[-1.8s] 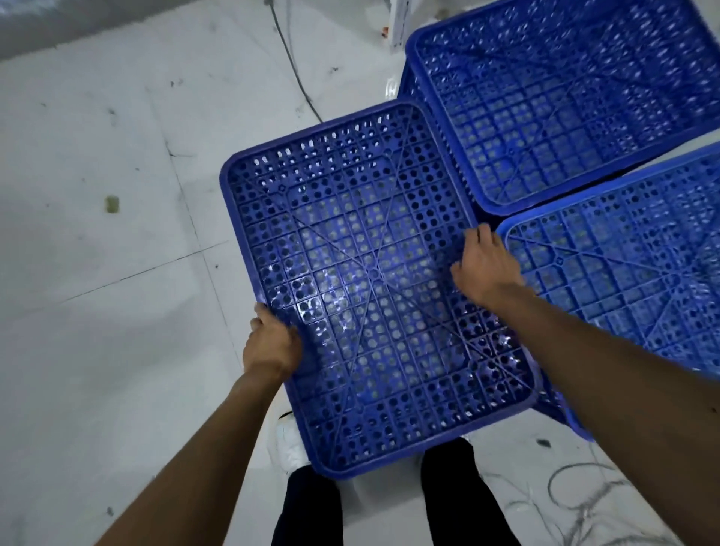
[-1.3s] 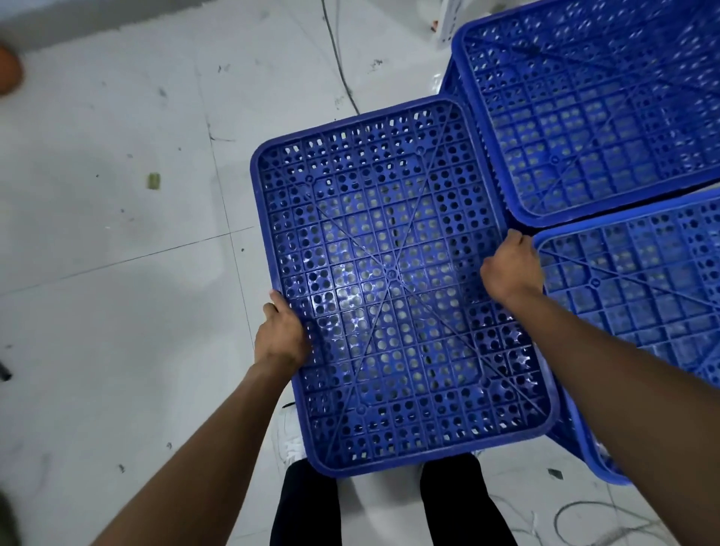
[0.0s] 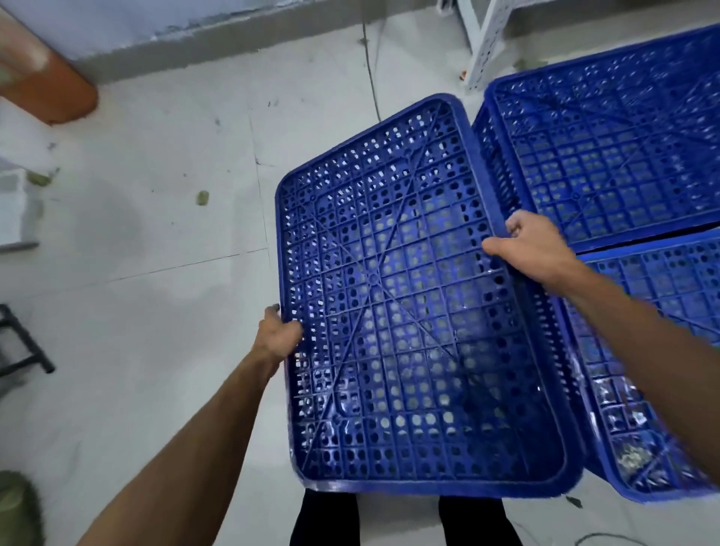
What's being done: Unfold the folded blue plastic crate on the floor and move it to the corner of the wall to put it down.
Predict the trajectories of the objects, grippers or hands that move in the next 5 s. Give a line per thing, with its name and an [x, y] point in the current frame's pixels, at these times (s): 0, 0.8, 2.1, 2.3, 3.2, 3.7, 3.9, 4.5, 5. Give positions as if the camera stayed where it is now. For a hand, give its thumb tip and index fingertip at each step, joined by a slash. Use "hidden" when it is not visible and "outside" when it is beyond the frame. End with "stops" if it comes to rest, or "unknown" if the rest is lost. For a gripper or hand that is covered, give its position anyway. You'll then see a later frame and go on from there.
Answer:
dark blue plastic crate: [416, 310] [396, 286] [308, 287] [316, 287] [326, 252] [342, 279] [326, 285] [306, 293] [296, 288]
left hand: [300, 329]/[283, 312] [471, 313]/[409, 258] [231, 318]/[221, 301] [238, 324]/[230, 306] [341, 231]/[340, 250] [301, 275]/[283, 301] [264, 302]/[252, 314] [219, 322]/[212, 324] [209, 318]/[204, 311]
right hand: [484, 242]/[512, 236] [410, 251]/[437, 247] [380, 287]/[385, 297] [369, 267]/[389, 288] [347, 245]/[362, 261] [294, 309]/[319, 306] [366, 290]/[385, 275] [394, 266]/[405, 263] [387, 247]/[392, 255]

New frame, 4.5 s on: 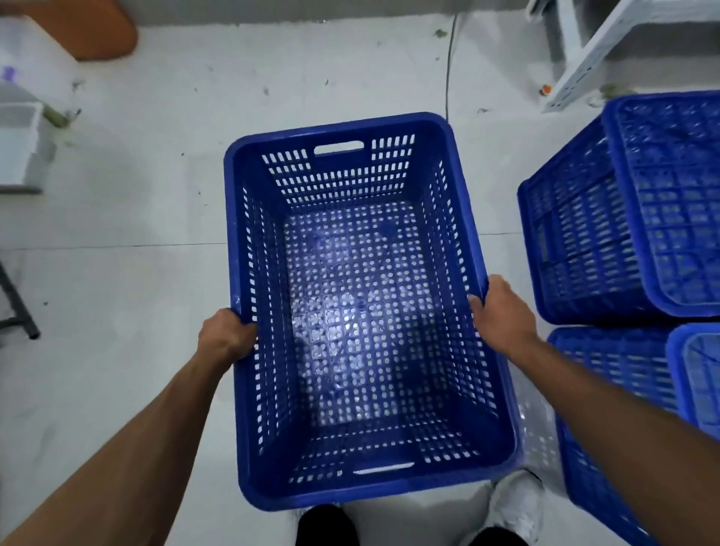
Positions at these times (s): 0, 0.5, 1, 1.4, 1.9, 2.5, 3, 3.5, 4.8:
dark blue plastic crate: [363, 310] [370, 309] [340, 300] [282, 247] [246, 96] outside [247, 37] [277, 80] [292, 89]
left hand: [252, 325]/[242, 325] [245, 320]/[238, 310] [6, 366]/[32, 350] unknown
right hand: [473, 295]/[485, 294] [471, 273]/[474, 283] [497, 176]/[505, 186] unknown

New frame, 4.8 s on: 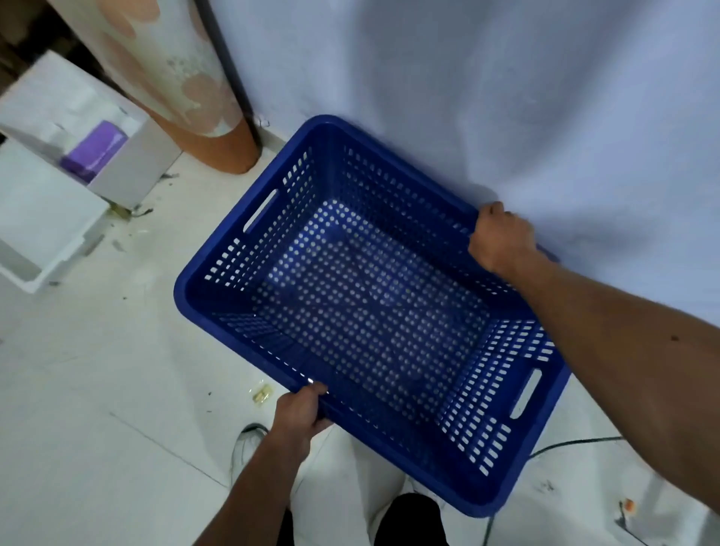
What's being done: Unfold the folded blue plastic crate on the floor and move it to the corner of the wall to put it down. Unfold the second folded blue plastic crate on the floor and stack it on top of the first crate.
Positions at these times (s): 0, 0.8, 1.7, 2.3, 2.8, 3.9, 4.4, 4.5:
dark blue plastic crate: [377, 313] [401, 261] [401, 261] [401, 261] [401, 261] [401, 261] [401, 261] hidden
left hand: [325, 393]/[328, 387] [308, 376]/[305, 395] unknown
right hand: [480, 237]/[492, 216] [424, 371]/[428, 333] unknown

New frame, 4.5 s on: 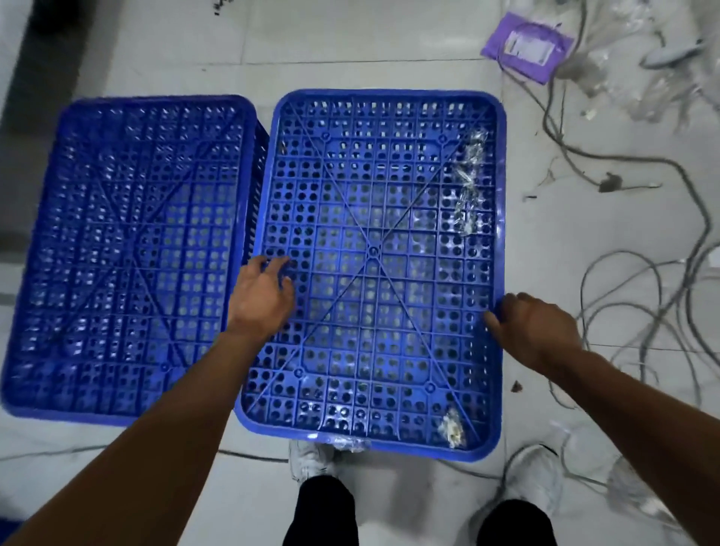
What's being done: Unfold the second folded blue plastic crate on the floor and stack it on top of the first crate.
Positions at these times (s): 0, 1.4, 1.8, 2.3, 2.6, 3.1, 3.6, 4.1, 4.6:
lighter blue plastic crate: [374, 261] [473, 279] [474, 278] [511, 279] [513, 279] [473, 273] [443, 267] [489, 289] [462, 286]
left hand: [289, 275]/[283, 257] [363, 298]/[349, 309] [373, 302]/[356, 299] [469, 287]/[433, 257] [643, 341]/[579, 284] [506, 300]/[451, 260] [378, 266]/[362, 270] [381, 324]/[395, 303] [363, 305]/[370, 292]
right hand: [485, 308]/[506, 318] [615, 302]/[623, 308] [628, 288]/[633, 316] [687, 259]/[691, 297] [631, 253]/[633, 299] [557, 260]/[553, 316] [553, 312]/[551, 323] [635, 237]/[643, 292] [609, 276]/[607, 321]

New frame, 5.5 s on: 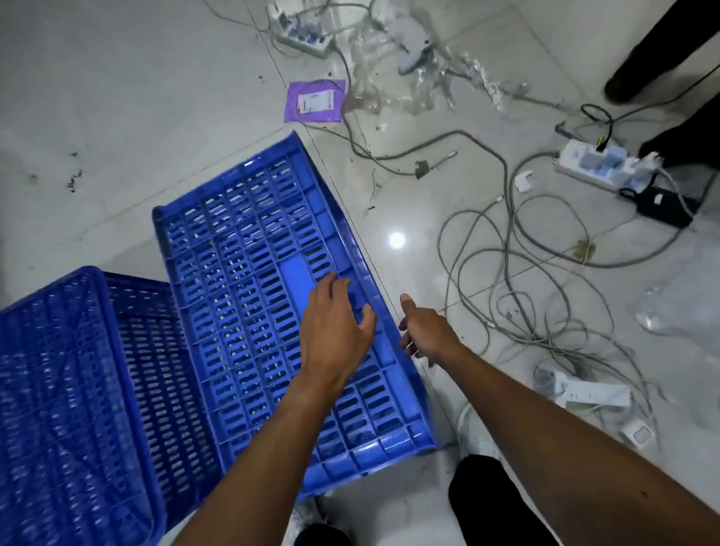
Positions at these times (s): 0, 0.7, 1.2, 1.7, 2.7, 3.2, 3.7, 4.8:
lighter blue plastic crate: [292, 321] [300, 319] [290, 324] [299, 323] [300, 337] [305, 333] [298, 354] hidden
left hand: [366, 302]/[343, 276] [371, 278]/[340, 236] [330, 296]/[316, 247] [199, 323]/[185, 297] [205, 374]/[202, 378] [221, 372]/[222, 369] [195, 398]/[191, 393] unknown
right hand: [404, 294]/[399, 334] [397, 342]/[406, 344] [392, 348]/[394, 346] [403, 343]/[417, 355] [389, 292]/[415, 316] [385, 287]/[393, 273] [378, 270]/[385, 266] unknown

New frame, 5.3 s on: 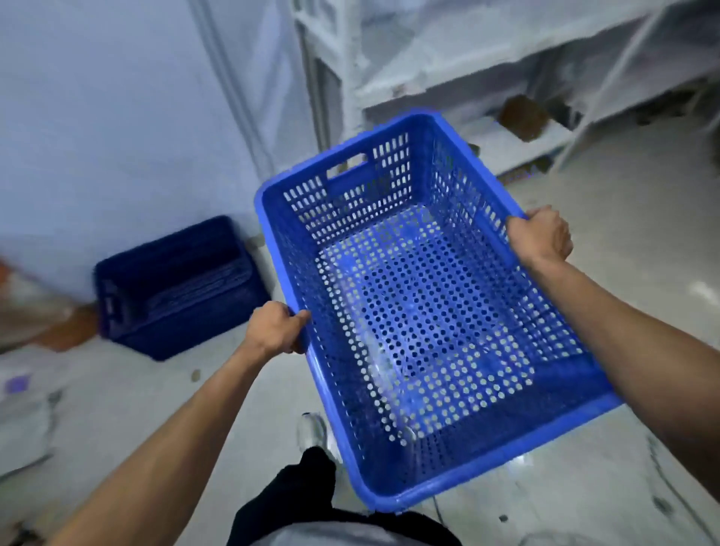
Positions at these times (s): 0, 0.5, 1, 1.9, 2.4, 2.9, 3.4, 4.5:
lighter blue plastic crate: [425, 310] [214, 259] [117, 230] [96, 212] [113, 228] [119, 233] [118, 223] [125, 226]
left hand: [305, 313]/[302, 342] [119, 314]/[128, 337] [56, 299]/[48, 305] [100, 273]/[100, 279] [122, 278]/[126, 283] [127, 273]/[136, 279] [117, 271]/[125, 281] [117, 260]/[124, 270]
right hand: [517, 225]/[520, 223] [257, 166]/[265, 164] [128, 139]/[136, 138] [85, 161]/[82, 161] [102, 178]/[99, 175] [121, 181]/[120, 177] [97, 179]/[97, 177] [127, 219]/[120, 209]

